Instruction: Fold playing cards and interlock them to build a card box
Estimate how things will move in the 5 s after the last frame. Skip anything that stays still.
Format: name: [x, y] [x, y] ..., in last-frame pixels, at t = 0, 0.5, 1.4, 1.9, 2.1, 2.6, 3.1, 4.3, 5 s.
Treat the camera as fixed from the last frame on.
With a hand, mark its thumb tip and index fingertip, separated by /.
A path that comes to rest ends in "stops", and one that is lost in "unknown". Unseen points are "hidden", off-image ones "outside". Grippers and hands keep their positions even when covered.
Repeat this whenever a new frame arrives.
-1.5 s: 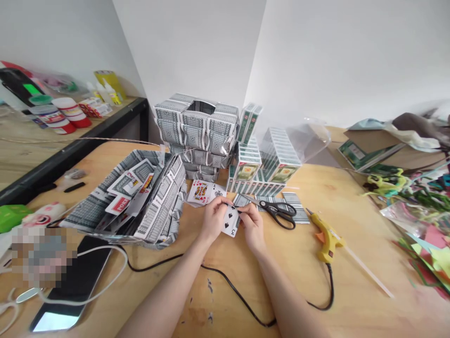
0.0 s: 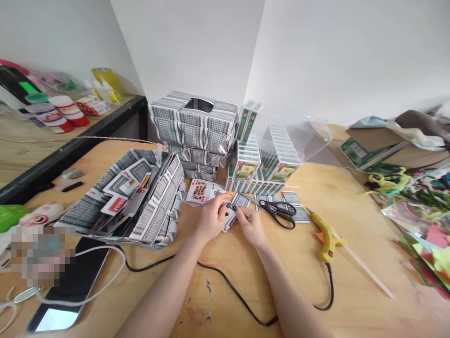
three of spades playing card: [230, 219] [233, 217] [232, 221] [232, 212] [237, 207] stops
right hand: [235, 209]/[235, 221] [236, 208]/[231, 214] [238, 215]/[228, 214] [239, 208]/[235, 206] [245, 208]/[241, 206] [243, 208]/[238, 202] [243, 207]/[239, 203] [243, 209]/[240, 202] [241, 210]/[237, 205]

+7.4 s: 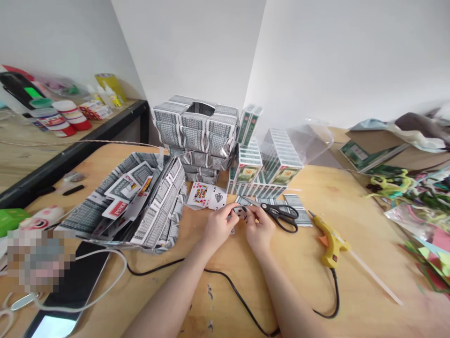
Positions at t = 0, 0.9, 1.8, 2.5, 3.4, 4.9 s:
left hand: [232, 214]/[240, 205] [230, 209]/[237, 205] [231, 207]/[232, 198] [233, 209]/[236, 206] [231, 211]/[236, 204] [226, 209]/[237, 203]
right hand: [250, 212]/[245, 210] [240, 210]/[239, 211] [243, 209]/[242, 209] [242, 212]/[239, 210] [241, 212]/[241, 211] [243, 210]/[249, 195]

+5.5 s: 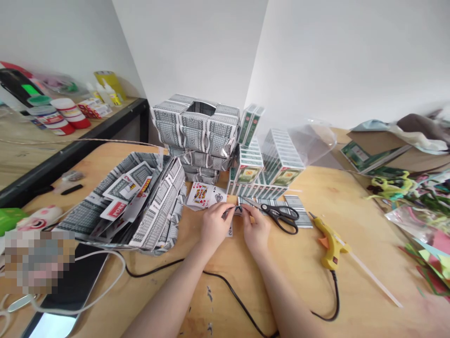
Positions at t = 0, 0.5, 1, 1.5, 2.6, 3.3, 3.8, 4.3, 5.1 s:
three of spades playing card: [238, 209] [236, 210] [236, 209] [234, 209] [236, 212] [239, 206] [230, 216] stops
left hand: [233, 210]/[235, 208] [231, 211]/[236, 205] [228, 208]/[232, 194] [227, 209]/[231, 194] [228, 208]/[231, 201] [232, 209]/[233, 206] [225, 205]/[229, 203] [223, 206]/[227, 201] [222, 209]/[227, 205]
right hand: [245, 211]/[242, 207] [241, 214]/[240, 212] [243, 215]/[241, 208] [242, 214]/[239, 207] [248, 209]/[245, 205] [246, 207]/[243, 210] [235, 213]/[236, 221] [238, 213]/[236, 214] [241, 213]/[236, 210]

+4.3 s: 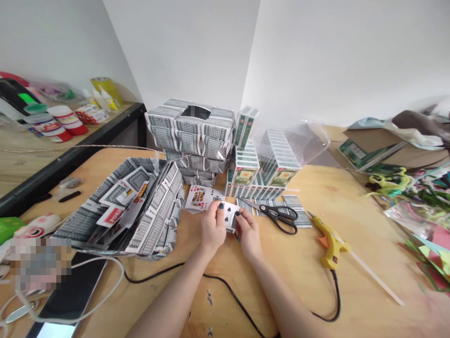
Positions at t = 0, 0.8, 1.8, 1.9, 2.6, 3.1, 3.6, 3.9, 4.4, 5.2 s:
three of spades playing card: [229, 216] [230, 217] [228, 221] [230, 222] [227, 222] [229, 221] [232, 221] [232, 221] [231, 221] [237, 214]
left hand: [221, 209]/[225, 203] [220, 212]/[225, 207] [222, 210]/[226, 212] [226, 208]/[227, 212] [224, 209]/[219, 218] [225, 209]/[224, 216] [229, 212]/[230, 217] [229, 213]/[230, 217] [227, 210]/[229, 215] [232, 213]/[235, 210]
right hand: [237, 214]/[234, 216] [239, 215]/[234, 212] [239, 218]/[234, 220] [239, 219]/[234, 220] [236, 214]/[234, 221] [235, 215]/[236, 221] [235, 213]/[236, 220] [235, 214]/[233, 218] [236, 219]/[232, 216] [245, 212]/[242, 211]

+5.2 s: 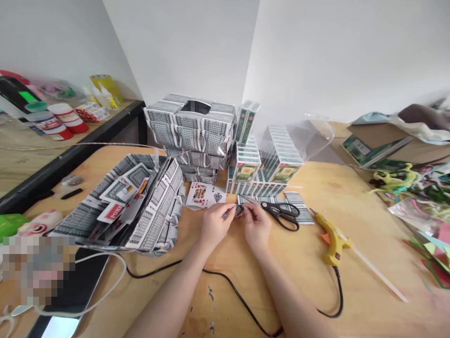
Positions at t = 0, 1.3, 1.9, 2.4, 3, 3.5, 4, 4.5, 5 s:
playing card with gray patterned back: hidden hidden hidden hidden hidden hidden [229, 204] [228, 203] [228, 193]
left hand: [233, 209]/[236, 207] [231, 214]/[236, 206] [234, 211]/[236, 207] [230, 212]/[234, 204] [232, 209]/[235, 198] [225, 208]/[230, 194] [224, 204]/[230, 197] [225, 204]/[231, 197] [220, 201]/[218, 193]
right hand: [246, 208]/[243, 207] [248, 209]/[242, 205] [245, 209]/[240, 205] [244, 210]/[242, 199] [242, 210]/[239, 201] [241, 208]/[239, 200] [237, 208]/[235, 209] [238, 206]/[233, 208] [246, 205]/[243, 197]

